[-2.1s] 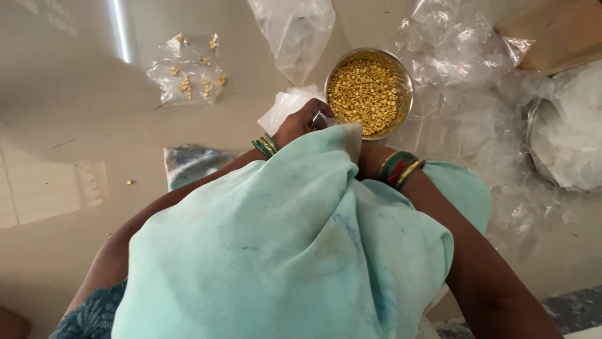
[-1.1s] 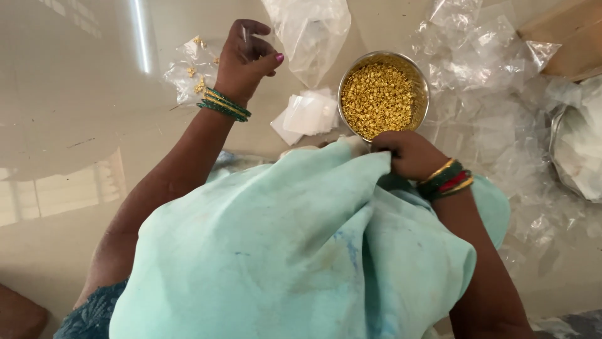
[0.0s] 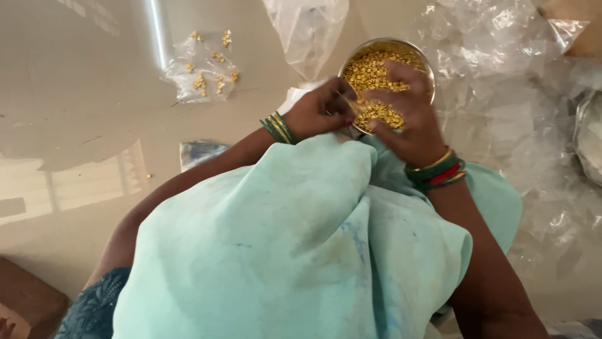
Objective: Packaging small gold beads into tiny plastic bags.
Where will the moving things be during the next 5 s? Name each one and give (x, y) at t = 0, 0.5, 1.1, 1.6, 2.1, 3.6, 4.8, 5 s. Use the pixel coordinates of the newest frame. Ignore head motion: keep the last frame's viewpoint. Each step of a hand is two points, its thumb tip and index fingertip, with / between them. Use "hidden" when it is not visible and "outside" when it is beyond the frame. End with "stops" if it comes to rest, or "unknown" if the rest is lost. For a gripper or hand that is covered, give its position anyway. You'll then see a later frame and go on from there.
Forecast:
tiny clear plastic bag: (350, 106) (263, 94) (162, 79) stops
tiny clear plastic bag: hidden hidden hidden (311, 105) (351, 90) (375, 99) (365, 107) (365, 99)
left hand: (348, 121)/(349, 99) (114, 23)/(115, 24) (254, 62)/(242, 51) (309, 90)/(302, 90) (348, 78)/(352, 82) (325, 101)/(320, 94) (356, 109)/(360, 109) (351, 102)/(349, 110)
right hand: (369, 124)/(365, 99) (431, 77)/(427, 76) (418, 81)/(415, 82) (408, 89)/(404, 90) (389, 87)/(375, 80) (387, 98)/(385, 83) (378, 101)/(382, 112) (380, 99)/(382, 99)

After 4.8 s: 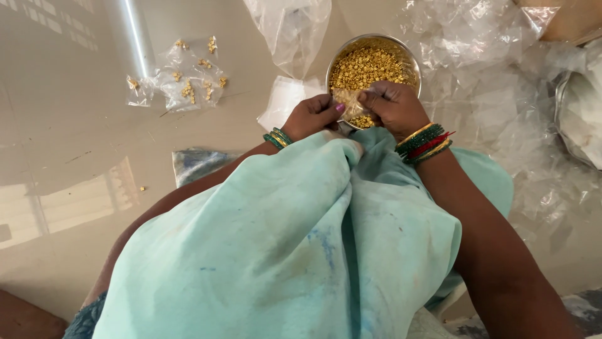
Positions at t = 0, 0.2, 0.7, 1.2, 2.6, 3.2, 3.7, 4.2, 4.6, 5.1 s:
tiny clear plastic bag: (350, 104) (349, 96) (349, 120) (341, 125) (335, 122) (334, 126) (334, 127) (327, 118) stops
left hand: (341, 107)/(345, 106) (336, 100)/(335, 108) (350, 121)/(343, 111) (341, 123)/(334, 114) (332, 109)/(335, 102) (330, 103)/(330, 98) (334, 108)/(333, 100) (339, 128)/(352, 93) (337, 129)/(343, 100) (341, 130)/(342, 100)
right hand: (362, 97)/(367, 107) (363, 95)/(365, 94) (352, 112)/(356, 100) (349, 125)/(347, 117) (342, 133)/(342, 116) (336, 136)/(337, 122) (344, 138)/(338, 116) (335, 138)/(324, 118) (349, 129)/(333, 117) (356, 121)/(349, 115)

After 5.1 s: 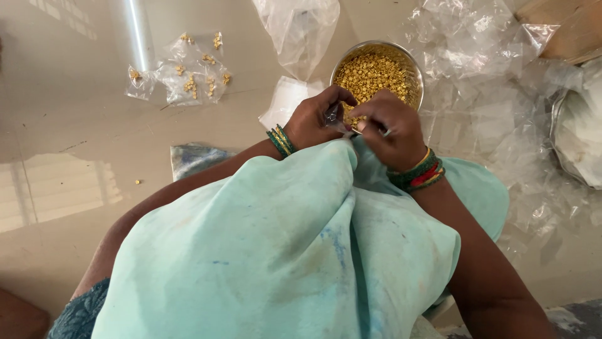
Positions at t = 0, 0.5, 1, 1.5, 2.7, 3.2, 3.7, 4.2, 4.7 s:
pinch of small gold beads: hidden hidden hidden (387, 88) (350, 114) (359, 113) (380, 105) stops
right hand: (363, 123)/(357, 117) (362, 105)/(359, 89) (393, 82)/(395, 75) (388, 84)/(386, 80) (358, 114)/(348, 107) (366, 111)/(360, 104) (412, 67)/(373, 74) (384, 109)/(374, 82) (385, 114)/(371, 87)

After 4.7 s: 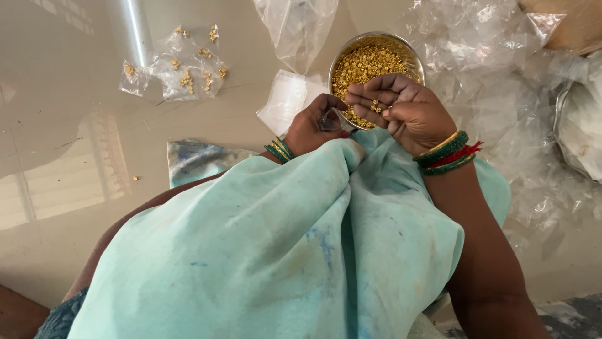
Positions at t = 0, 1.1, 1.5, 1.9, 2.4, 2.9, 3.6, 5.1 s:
tiny clear plastic bag: (332, 121) (336, 119) (336, 117) (335, 116) (342, 118) hidden hidden (210, 51)
left hand: (345, 136)/(342, 106) (355, 137)/(352, 104) (345, 135)/(344, 102) (345, 138)/(346, 96) (339, 114)/(335, 106) (237, 37)/(223, 23) (214, 51)/(203, 30) (294, 88)/(290, 86)
right hand: (386, 115)/(371, 88) (363, 112)/(349, 104) (387, 101)/(374, 81) (354, 133)/(345, 123) (362, 123)/(359, 116) (375, 101)/(370, 94) (375, 103)/(371, 98) (373, 107)/(370, 101)

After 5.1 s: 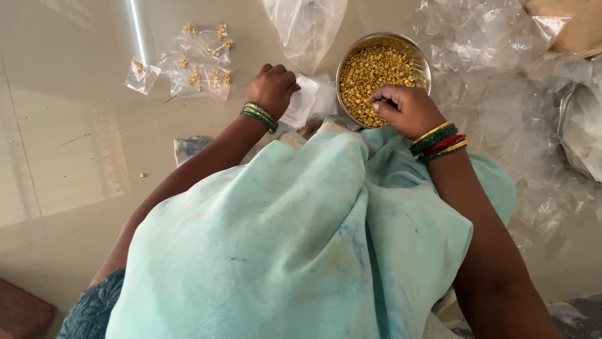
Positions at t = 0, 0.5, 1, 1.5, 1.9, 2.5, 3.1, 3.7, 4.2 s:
tiny clear plastic bag: (299, 102) (329, 101) (350, 115) (363, 112) (356, 119) (353, 131) (343, 126) (338, 120) (341, 121)
left hand: (295, 87)/(292, 86) (335, 80)/(333, 74) (354, 104)/(348, 92) (353, 109)/(343, 102) (355, 125)/(336, 122) (348, 128)/(346, 125) (346, 108)/(341, 102) (348, 130)/(362, 92) (345, 130)/(358, 98)
right hand: (375, 107)/(372, 100) (359, 109)/(352, 89) (358, 110)/(363, 92) (369, 98)/(367, 98) (370, 121)/(351, 109) (360, 129)/(356, 124) (351, 133)/(347, 122) (344, 133)/(332, 116) (347, 137)/(341, 125)

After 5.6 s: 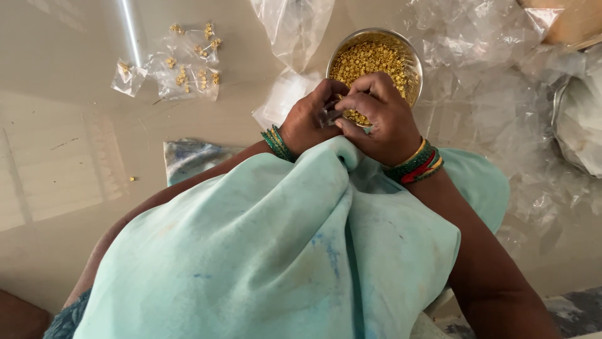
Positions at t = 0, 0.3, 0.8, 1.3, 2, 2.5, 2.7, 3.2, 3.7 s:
pinch of small gold beads: hidden hidden hidden hidden hidden hidden (408, 77) (349, 103) hidden
left hand: (346, 129)/(346, 92) (343, 124)/(341, 88) (343, 131)/(341, 93) (341, 131)/(342, 98) (349, 132)/(346, 101) (353, 131)/(346, 91) (353, 132)/(344, 85) (349, 128)/(342, 79) (347, 115)/(334, 72)
right hand: (344, 119)/(343, 108) (337, 129)/(336, 122) (341, 139)/(327, 121) (340, 144)/(329, 122) (364, 105)/(375, 88) (380, 80)/(381, 76) (414, 67)/(413, 64) (358, 100)/(354, 96) (349, 107)/(343, 103)

